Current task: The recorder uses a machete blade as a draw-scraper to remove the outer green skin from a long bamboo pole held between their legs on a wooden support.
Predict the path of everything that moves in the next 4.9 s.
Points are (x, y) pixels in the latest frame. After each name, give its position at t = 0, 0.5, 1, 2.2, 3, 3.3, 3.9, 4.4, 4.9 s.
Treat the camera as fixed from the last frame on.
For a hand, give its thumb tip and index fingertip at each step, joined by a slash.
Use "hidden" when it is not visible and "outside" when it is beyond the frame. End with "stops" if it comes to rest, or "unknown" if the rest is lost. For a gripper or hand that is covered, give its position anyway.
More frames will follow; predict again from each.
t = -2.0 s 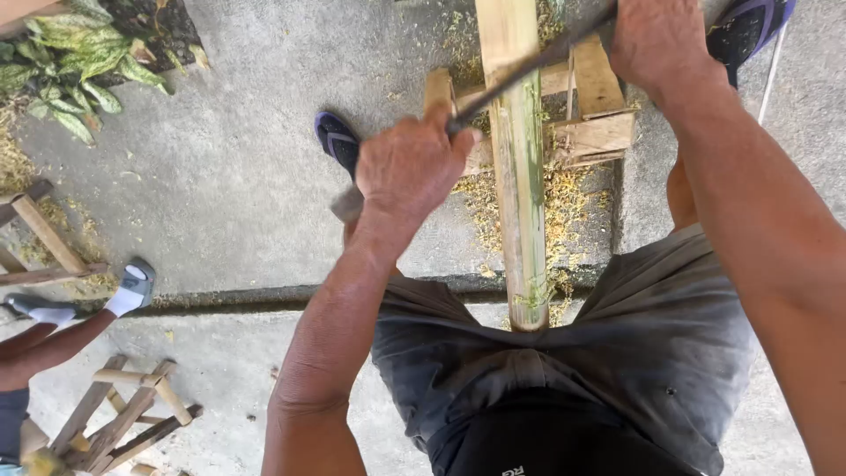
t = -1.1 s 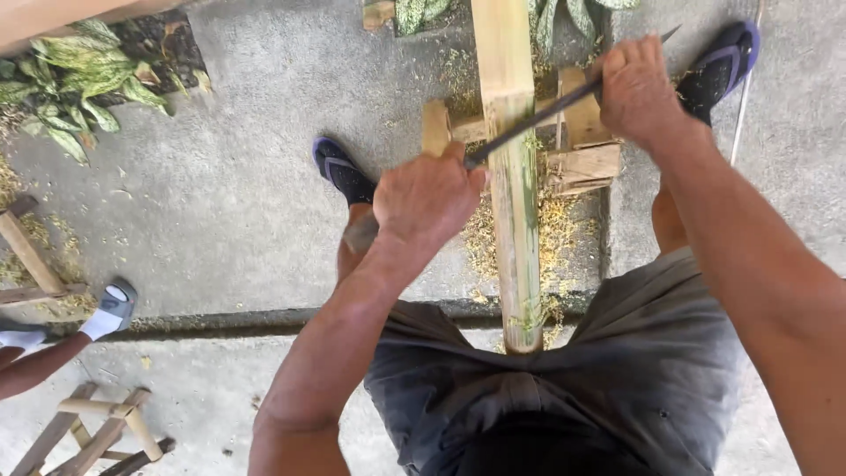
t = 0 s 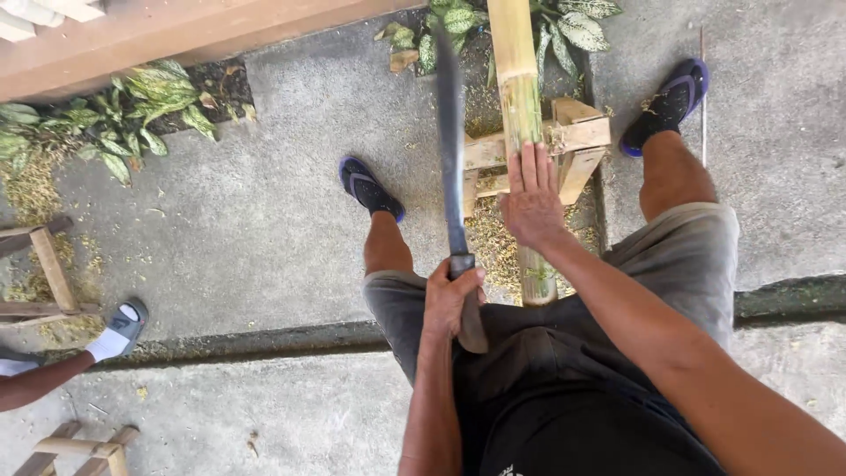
machete with wooden handle: (452, 178) (444, 213) (480, 187) (529, 110) (534, 102) (530, 102) (528, 96) (533, 99) (535, 87)
long bamboo pole: (524, 132) (524, 132) (548, 157) (544, 121) stops
left hand: (482, 270)/(473, 261) (475, 267)/(471, 267) (512, 253)/(494, 247) (479, 180)/(465, 167) (466, 117)/(458, 121) (464, 113)/(459, 110) (465, 109)/(457, 113) (471, 111)/(458, 116) (468, 103)/(469, 89)
right hand: (501, 192)/(517, 150) (515, 164)/(542, 128) (536, 205)/(566, 184) (608, 48)/(600, 52) (614, 68)/(605, 74) (615, 67)/(605, 74) (614, 65)/(606, 69) (626, 63)/(614, 68) (626, 56)/(610, 62)

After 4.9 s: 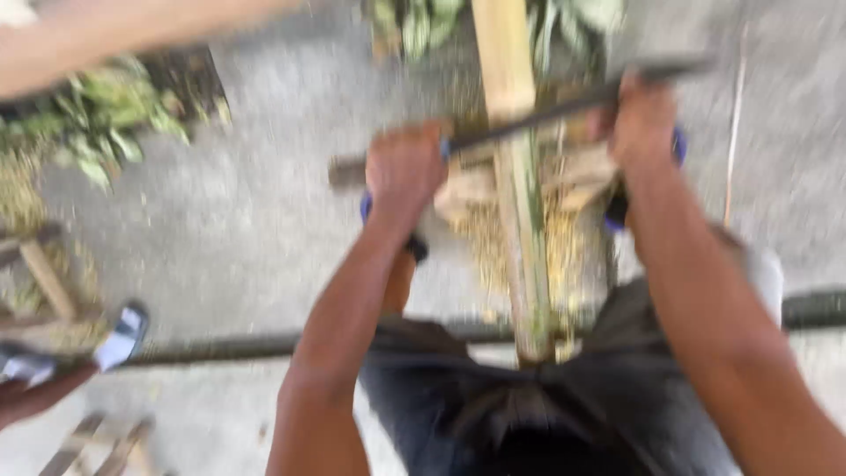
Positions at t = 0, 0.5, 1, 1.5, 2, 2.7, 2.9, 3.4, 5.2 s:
machete with wooden handle: (516, 126) (525, 135) (526, 136) (498, 126) (500, 131) (503, 140) (505, 132) (508, 150) (417, 225)
left hand: (433, 150)/(434, 134) (444, 149)/(436, 143) (444, 148)/(424, 159) (437, 190)/(424, 169) (424, 173)/(412, 165) (430, 178)/(415, 180) (434, 171)/(419, 173) (430, 181)/(416, 183) (442, 285)/(440, 286)
right hand: (629, 85)/(609, 89) (637, 78)/(615, 85) (633, 78)/(614, 80) (586, 98)/(598, 69) (582, 119)/(610, 101) (571, 123)/(581, 110) (575, 130)/(580, 119) (583, 141)/(606, 129) (500, 135)/(515, 125)

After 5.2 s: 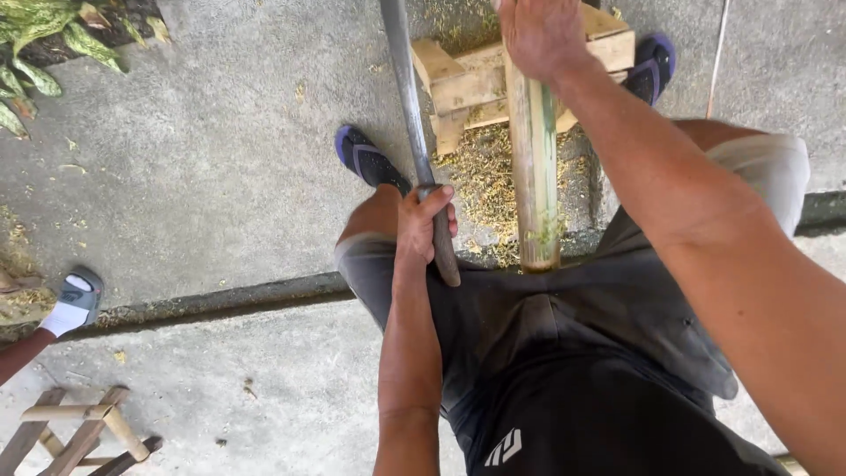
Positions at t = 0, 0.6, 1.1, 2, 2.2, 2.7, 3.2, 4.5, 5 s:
machete with wooden handle: (415, 130) (430, 160) (422, 161) (431, 156) (435, 156) (446, 120) (446, 108) stops
long bamboo pole: (531, 119) (531, 119) (531, 119) (531, 119) (531, 119) (513, 115) (504, 109) (516, 83) (507, 127)
left hand: (448, 191)/(444, 197) (461, 212)/(452, 212) (457, 209)/(448, 208) (464, 215)/(456, 215) (464, 212)/(456, 210) (492, 196)/(474, 190) (494, 198)/(478, 196) (490, 192)/(475, 189) (493, 194)/(480, 186)
right hand: (498, 15)/(512, 7) (524, 186)/(548, 134) (539, 243)/(545, 233) (567, 213)/(566, 190) (544, 221)/(553, 183) (518, 223)/(514, 196) (506, 226)/(524, 201) (599, 207)/(622, 161) (628, 203)/(638, 182)

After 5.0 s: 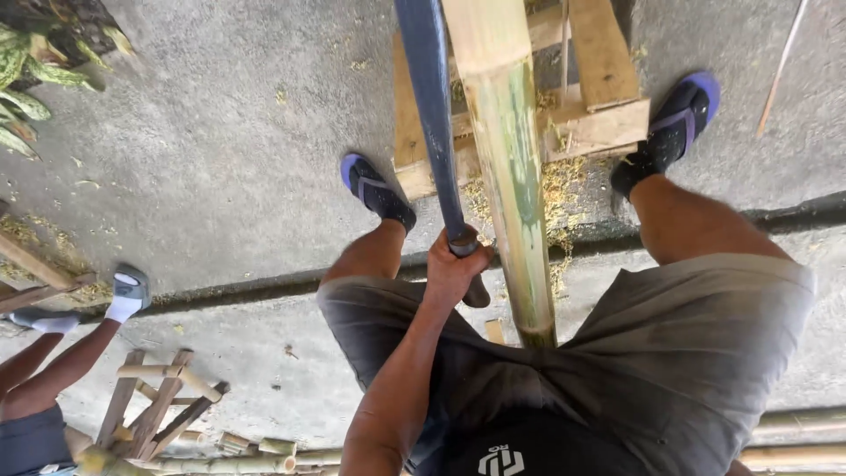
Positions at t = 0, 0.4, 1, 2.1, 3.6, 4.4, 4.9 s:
machete with wooden handle: (440, 148) (436, 138) (449, 112) (458, 131) (455, 87) (461, 88) outside
long bamboo pole: (509, 161) (509, 152) (520, 110) (511, 116) stops
left hand: (489, 247)/(476, 234) (487, 238)/(471, 226) (492, 211)/(475, 197) (475, 198)/(490, 215) (395, 148)/(360, 159) (410, 144)/(373, 161) (402, 32)/(353, 51)
right hand: (644, 253)/(663, 220) (676, 298)/(685, 270) (723, 349)/(716, 320) (835, 236)/(835, 223) (575, 39)/(619, 1) (588, 35)/outside unknown

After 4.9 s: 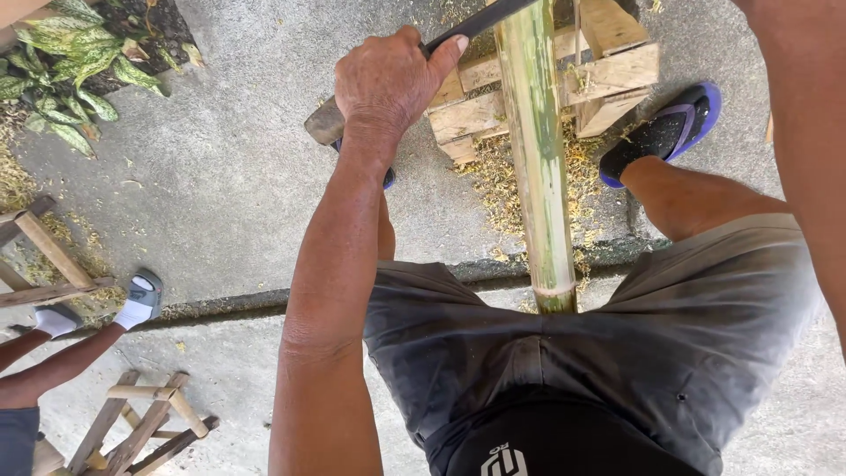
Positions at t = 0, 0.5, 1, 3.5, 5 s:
machete with wooden handle: (492, 16) (523, 93) (555, 193) (514, 113) (485, 161)
left hand: (460, 47)/(411, 65) (474, 130)/(430, 144) (424, 268)/(407, 256) (474, 151)/(432, 160) (421, 205)/(387, 214)

